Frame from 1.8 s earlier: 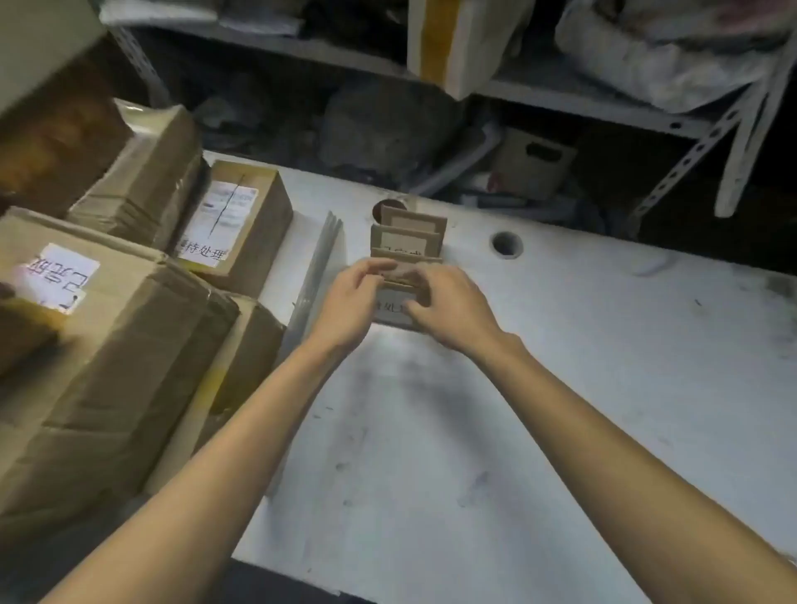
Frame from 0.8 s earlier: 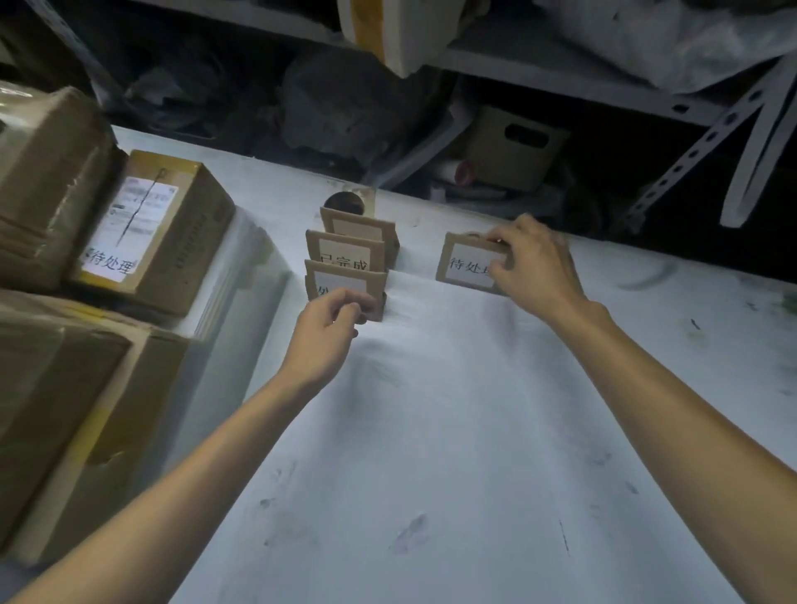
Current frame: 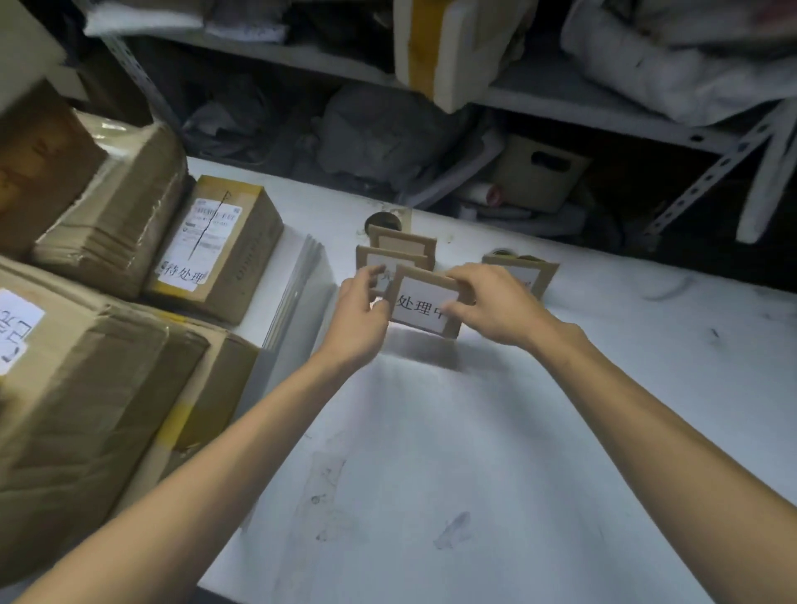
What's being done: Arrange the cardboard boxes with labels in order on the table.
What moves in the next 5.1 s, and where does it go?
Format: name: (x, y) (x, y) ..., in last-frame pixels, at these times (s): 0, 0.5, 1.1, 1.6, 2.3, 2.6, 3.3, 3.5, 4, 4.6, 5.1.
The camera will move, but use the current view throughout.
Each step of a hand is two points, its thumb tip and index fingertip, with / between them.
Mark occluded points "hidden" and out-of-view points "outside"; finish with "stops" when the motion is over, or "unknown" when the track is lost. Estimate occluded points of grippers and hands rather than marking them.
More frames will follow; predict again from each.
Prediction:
cardboard sign labeled 处理中: (426, 303) (670, 290) (669, 312) stops
cardboard sign labeled 已完成: (389, 264) (389, 264) (389, 264) (393, 267) (428, 284) (565, 292) outside outside stops
left hand: (380, 297)/(385, 262) (641, 276)/(639, 256) (634, 323)/(631, 269) (429, 284)/(443, 260) (398, 282)/(414, 252) (551, 280)/(573, 257) outside outside outside (433, 294)/(438, 251) (369, 280)/(364, 226)
right hand: (442, 303)/(438, 290) (696, 289)/(686, 265) (687, 317)/(687, 269) (439, 277)/(438, 257) (441, 274)/(436, 267) (599, 290)/(596, 267) outside outside outside (483, 278)/(471, 239) (414, 247)/(404, 237)

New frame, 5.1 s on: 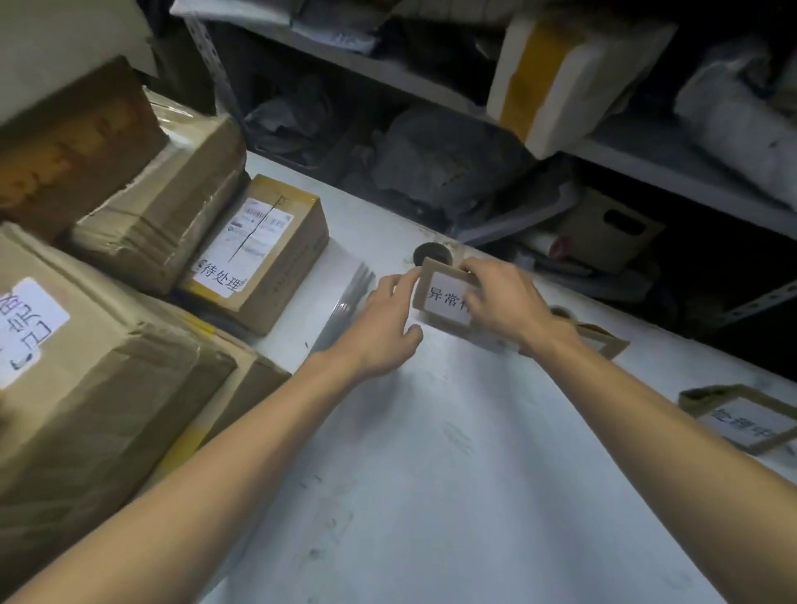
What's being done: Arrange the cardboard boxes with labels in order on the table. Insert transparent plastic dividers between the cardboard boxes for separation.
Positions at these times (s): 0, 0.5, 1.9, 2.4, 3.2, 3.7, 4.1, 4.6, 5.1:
cardboard sign labeled 异常件: (451, 296) (665, 337) outside outside stops
clear plastic divider with dark strip: hidden hidden hidden hidden hidden (292, 366) (262, 395) (276, 412) (246, 396)
left hand: (418, 322)/(422, 262) (678, 351)/(696, 295) outside outside (220, 575)/(245, 505) (268, 397)/(278, 383) (238, 387)/(275, 361) (264, 423)/(279, 420) (237, 380)/(298, 337)
right hand: (470, 293)/(460, 280) (713, 349)/(704, 315) outside outside (329, 536)/(327, 487) (283, 377)/(295, 353) (244, 397)/(285, 311) (283, 447)/(322, 369) (288, 317)/(337, 277)

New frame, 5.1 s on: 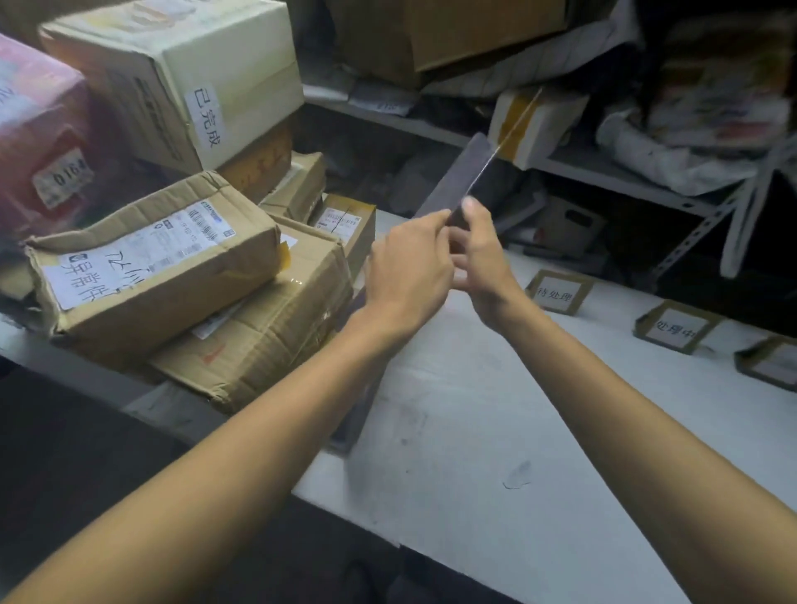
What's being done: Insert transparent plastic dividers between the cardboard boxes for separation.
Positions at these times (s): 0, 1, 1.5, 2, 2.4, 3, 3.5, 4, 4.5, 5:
clear plastic divider with dark strip: (430, 243) (625, 364) (613, 356) stops
clear plastic divider with dark strip: hidden hidden hidden (378, 329) (380, 331) (376, 300) (517, 274) (598, 447) (591, 458) (592, 462)
left hand: (443, 218)/(453, 213) (608, 411)/(614, 367) (601, 362)/(601, 334) (368, 353)/(374, 315) (367, 329)/(380, 296) (372, 276)/(379, 225) (560, 295)/(584, 239) (703, 470)/(724, 418) (687, 466)/(707, 419) (672, 457)/(678, 400)
right hand: (455, 199)/(447, 207) (623, 340)/(643, 290) (598, 307)/(603, 267) (387, 299)/(398, 291) (386, 293)/(400, 284) (370, 255)/(394, 232) (553, 246)/(575, 213) (680, 422)/(683, 383) (664, 421)/(662, 385) (690, 407)/(723, 401)

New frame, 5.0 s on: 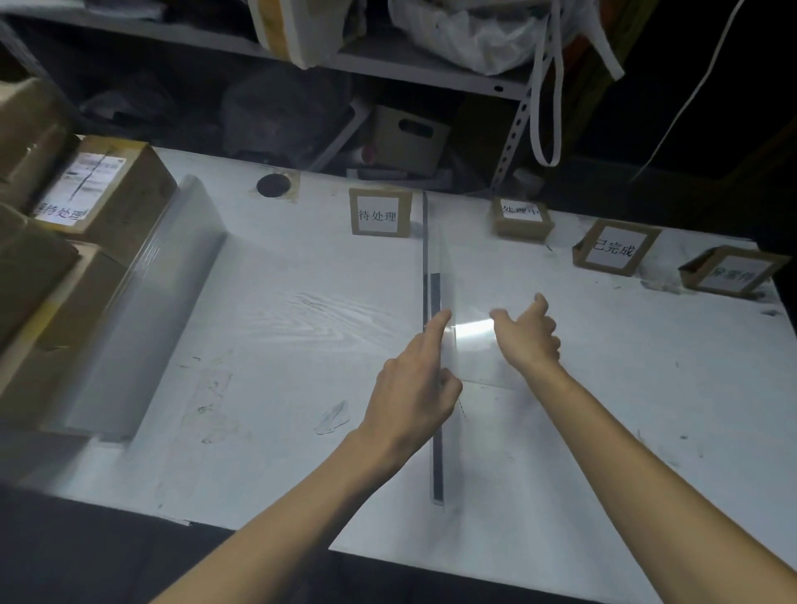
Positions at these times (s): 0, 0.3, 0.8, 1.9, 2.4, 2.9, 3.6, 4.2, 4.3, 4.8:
cardboard sign labeled 处理中: (522, 218) (522, 218) (522, 218) (522, 218) (522, 218) (521, 211) (505, 224) (515, 225) stops
clear plastic divider with dark strip: (479, 311) (475, 314) (443, 289) (443, 294) (440, 285) (435, 273) stops
clear plastic divider with dark strip: (440, 386) (439, 387) (416, 388) (424, 404) stops
left hand: (447, 368)/(448, 305) (447, 367)/(444, 311) (441, 359)/(452, 297) (460, 420)/(464, 348) (487, 349)/(454, 289) (512, 209)/(527, 199) (541, 204)/(556, 208) (541, 208)/(562, 209) (537, 207)/(556, 210) (414, 191)/(439, 185)
right hand: (495, 310)/(535, 298) (490, 338)/(496, 333) (456, 319)/(459, 312) (458, 331)/(449, 296) (454, 286)/(463, 265) (538, 201)/(536, 183) (503, 214)/(512, 193) (529, 214)/(521, 198) (525, 211)/(520, 190) (419, 168)/(415, 168)

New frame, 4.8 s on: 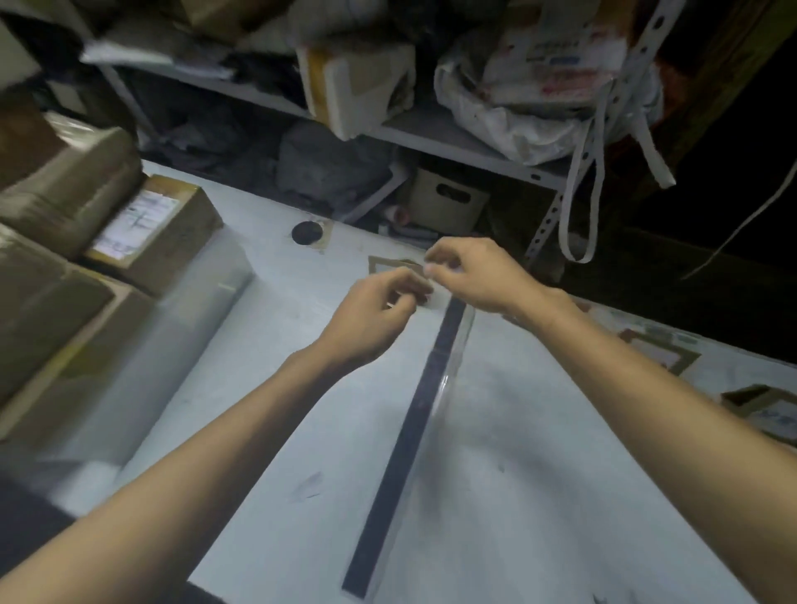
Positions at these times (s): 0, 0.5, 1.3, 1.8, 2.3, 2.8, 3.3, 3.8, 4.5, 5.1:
clear plastic divider with dark strip: hidden (126, 331) (49, 298) (188, 442) (647, 547) (597, 401) (607, 412) (596, 447) stops
left hand: (407, 296)/(434, 293) (89, 367)/(126, 326) (69, 337)/(73, 281) (244, 442)/(267, 357) (659, 601)/(691, 526) (617, 430)/(627, 388) (621, 393)/(609, 358) (533, 361)/(535, 350) (463, 312)/(484, 302) (61, 375)/(82, 351)
right hand: (422, 266)/(422, 260) (131, 304)/(163, 298) (87, 250)/(106, 268) (278, 332)/(328, 298) (665, 455)/(702, 411) (610, 361)/(629, 337) (617, 308)/(642, 278) (540, 309)/(535, 299) (492, 278)/(481, 277) (127, 321)/(149, 326)

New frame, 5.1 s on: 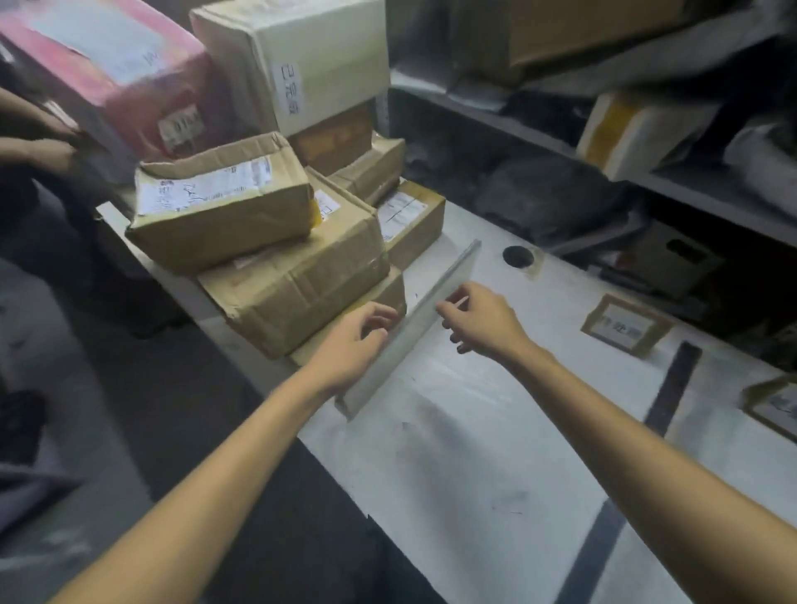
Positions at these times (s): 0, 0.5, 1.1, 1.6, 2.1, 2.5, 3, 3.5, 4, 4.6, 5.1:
clear plastic divider with dark strip: hidden (425, 331) (510, 258) (794, 561) outside outside outside outside outside stops
clear plastic divider with dark strip: hidden hidden (411, 327) (411, 327) (411, 327) (411, 327) (411, 327) (411, 327) (411, 327) (414, 335) (412, 344)
left hand: (381, 331)/(398, 316) (389, 338)/(402, 303) (479, 284)/(500, 241) outside outside outside outside outside (546, 493)/(575, 483) (383, 341)/(398, 335) (391, 350)/(406, 322)
right hand: (437, 301)/(445, 310) (414, 301)/(420, 300) (506, 213)/(552, 170) outside outside outside outside outside (584, 455)/(577, 421) (415, 311)/(437, 293) (413, 316)/(420, 308)

